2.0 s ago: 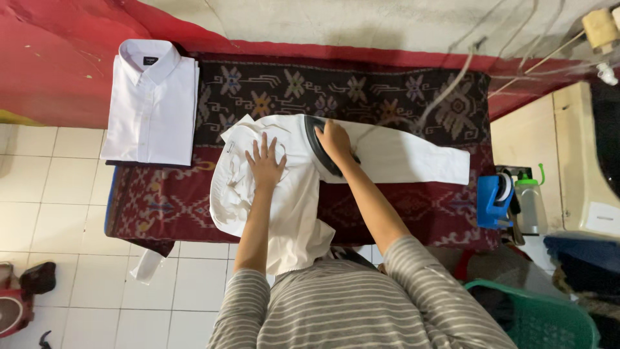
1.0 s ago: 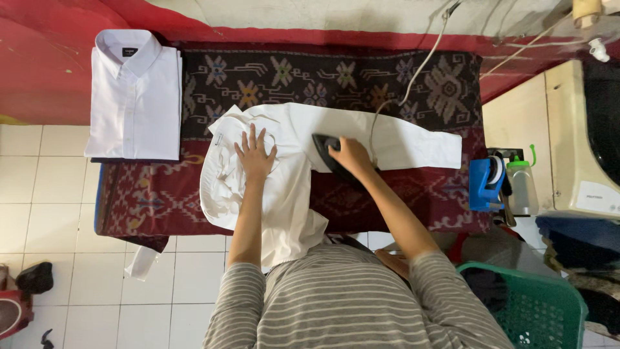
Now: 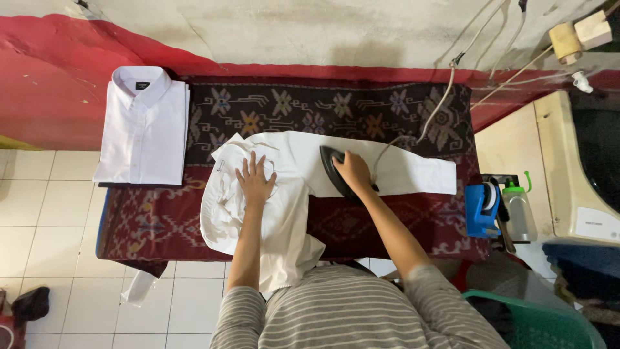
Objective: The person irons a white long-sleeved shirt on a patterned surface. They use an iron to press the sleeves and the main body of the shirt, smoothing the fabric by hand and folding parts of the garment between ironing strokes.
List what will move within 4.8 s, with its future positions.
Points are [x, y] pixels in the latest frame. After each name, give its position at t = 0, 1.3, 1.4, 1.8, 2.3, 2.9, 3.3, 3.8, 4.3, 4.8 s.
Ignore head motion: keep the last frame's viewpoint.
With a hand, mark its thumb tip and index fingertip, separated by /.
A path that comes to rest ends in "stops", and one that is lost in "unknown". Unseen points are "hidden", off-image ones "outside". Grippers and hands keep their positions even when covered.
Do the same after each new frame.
black clothes iron: [342, 174] [349, 180] [365, 176] [394, 182] [357, 174] [372, 178] [357, 173] [413, 179] [422, 187] [421, 194]
left hand: [275, 174]/[262, 155] [274, 174]/[261, 153] [275, 173]/[262, 151] [276, 162]/[270, 146] [291, 169]/[281, 154] stops
right hand: [333, 158]/[346, 159] [343, 157]/[356, 159] [360, 154]/[374, 157] [385, 162]/[398, 165] [345, 158]/[357, 157] [362, 158]/[375, 161] [348, 155]/[360, 157] [412, 160]/[424, 165] [422, 171]/[435, 176] [419, 176]/[431, 181]

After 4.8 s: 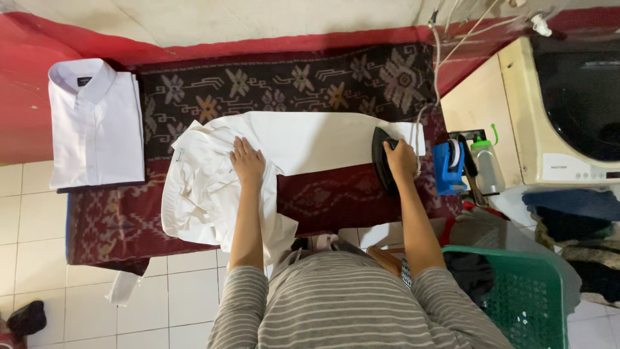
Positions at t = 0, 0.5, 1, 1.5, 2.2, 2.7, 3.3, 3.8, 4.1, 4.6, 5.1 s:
black clothes iron: [387, 160] [350, 146] [293, 147] [366, 144] [351, 91] [347, 72] [343, 68] stops
white long-sleeved shirt: [256, 174] [256, 174] [256, 174] [256, 174] [249, 183] [249, 190] [254, 179] [249, 185] [248, 181] [240, 180] [233, 184]
left hand: [259, 149]/[241, 135] [259, 150]/[241, 136] [250, 149]/[240, 134] [253, 149]/[243, 136] [266, 122]/[264, 113] [254, 123]/[251, 115] [231, 125]/[229, 124] [256, 180]/[230, 149] [252, 171]/[234, 155] [236, 168]/[222, 160] [215, 183]/[196, 173]
right hand: [385, 143]/[399, 145] [342, 127]/[356, 128] [282, 137]/[294, 133] [361, 125]/[377, 126] [353, 87]/[362, 82] [351, 84]/[355, 78] [402, 131]/[400, 126] [379, 143]/[379, 139] [369, 157]/[370, 151] [358, 174]/[359, 168] [364, 180]/[366, 177]

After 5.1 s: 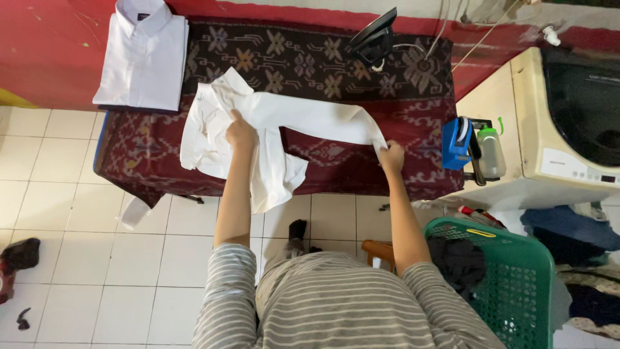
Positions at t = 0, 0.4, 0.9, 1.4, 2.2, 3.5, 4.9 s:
white long-sleeved shirt: [258, 134] [262, 109] [261, 24] [268, 70] [269, 82] stops
left hand: [245, 122]/[230, 109] [244, 98]/[239, 88] [242, 24]/[231, 24] [241, 116]/[238, 110] [263, 140]/[264, 136] [297, 107]/[301, 96] [266, 143]/[270, 117]
right hand: [381, 144]/[382, 142] [388, 124]/[389, 124] [412, 78]/[417, 81] [398, 122]/[397, 118] [409, 142]/[408, 140] [397, 131]/[395, 126] [385, 151]/[388, 129]

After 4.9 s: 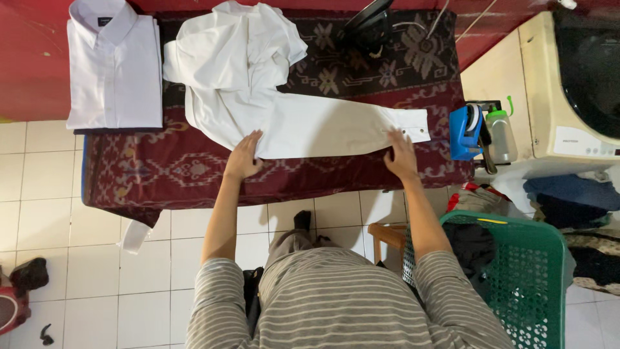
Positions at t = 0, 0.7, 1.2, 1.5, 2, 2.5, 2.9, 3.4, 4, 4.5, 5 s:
black clothes iron: [368, 25] [368, 25] [368, 25] [368, 25] [375, 26] [370, 17] [331, 112] [333, 131] [334, 136] [324, 130] [299, 135]
left hand: [258, 159]/[258, 132] [254, 155]/[258, 148] [302, 137]/[299, 113] [318, 128]/[316, 106] [326, 118]/[324, 100] [309, 119]/[307, 102] [262, 135]/[256, 121] [266, 176]/[256, 139] [245, 154]/[252, 142] [239, 160]/[243, 153] [234, 158]/[236, 156]
right hand: [386, 151]/[387, 127] [398, 142]/[393, 131] [359, 128]/[369, 108] [365, 104]/[374, 91] [371, 42]/[386, 31] [366, 41]/[371, 36] [319, 113]/[334, 108] [321, 118]/[339, 118] [323, 118]/[340, 117] [312, 110]/[328, 113] [287, 122]/[299, 120]

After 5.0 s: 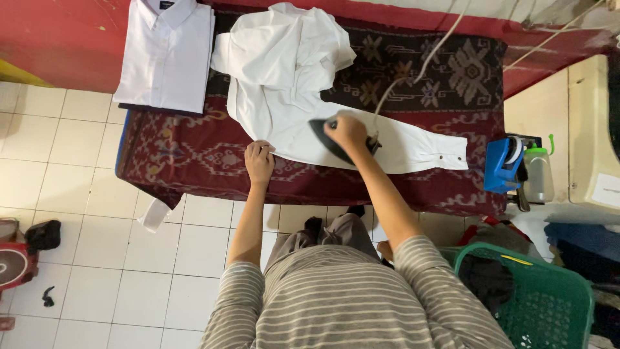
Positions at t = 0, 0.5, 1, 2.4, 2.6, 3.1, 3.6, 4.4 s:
black clothes iron: [339, 140] [323, 155] [325, 163] [344, 132] [339, 140] [349, 113] [357, 145] [370, 145]
left hand: [268, 152]/[271, 149] [270, 148]/[256, 140] [259, 146]/[254, 144] [270, 147]/[273, 132] stops
right hand: [325, 125]/[336, 126] [308, 148]/[322, 146] [310, 158]/[322, 153] [328, 117]/[343, 118] [323, 132]/[337, 131] [335, 104]/[351, 104] [340, 144]/[352, 137] [352, 139]/[369, 138]

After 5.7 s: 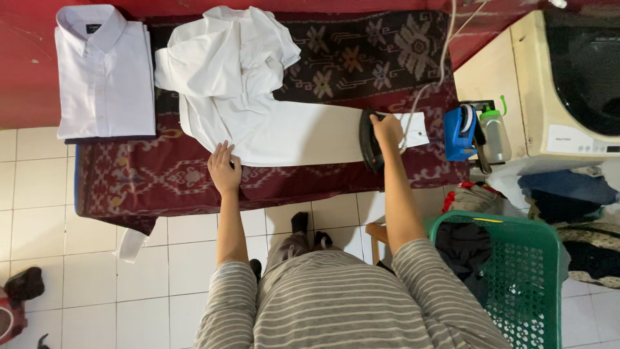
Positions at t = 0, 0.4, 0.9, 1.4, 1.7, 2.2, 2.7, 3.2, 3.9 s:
black clothes iron: [374, 141] [367, 137] [359, 139] [323, 152] [350, 132] [397, 116] [393, 113] [398, 99] [423, 40]
left hand: [233, 155]/[232, 147] [232, 155]/[232, 146] [232, 156]/[231, 147] [234, 158]/[232, 148] [241, 154]/[239, 147] [292, 132]/[292, 125] [316, 120]/[314, 110] [314, 104]/[315, 94] [310, 96]/[313, 91]
right hand: [371, 116]/[382, 127] [362, 118]/[378, 124] [354, 116]/[369, 123] [311, 146]/[327, 142] [335, 129]/[346, 120] [384, 114]/[396, 106] [381, 110]/[393, 102] [383, 91]/[400, 87] [425, 44]/[431, 49]

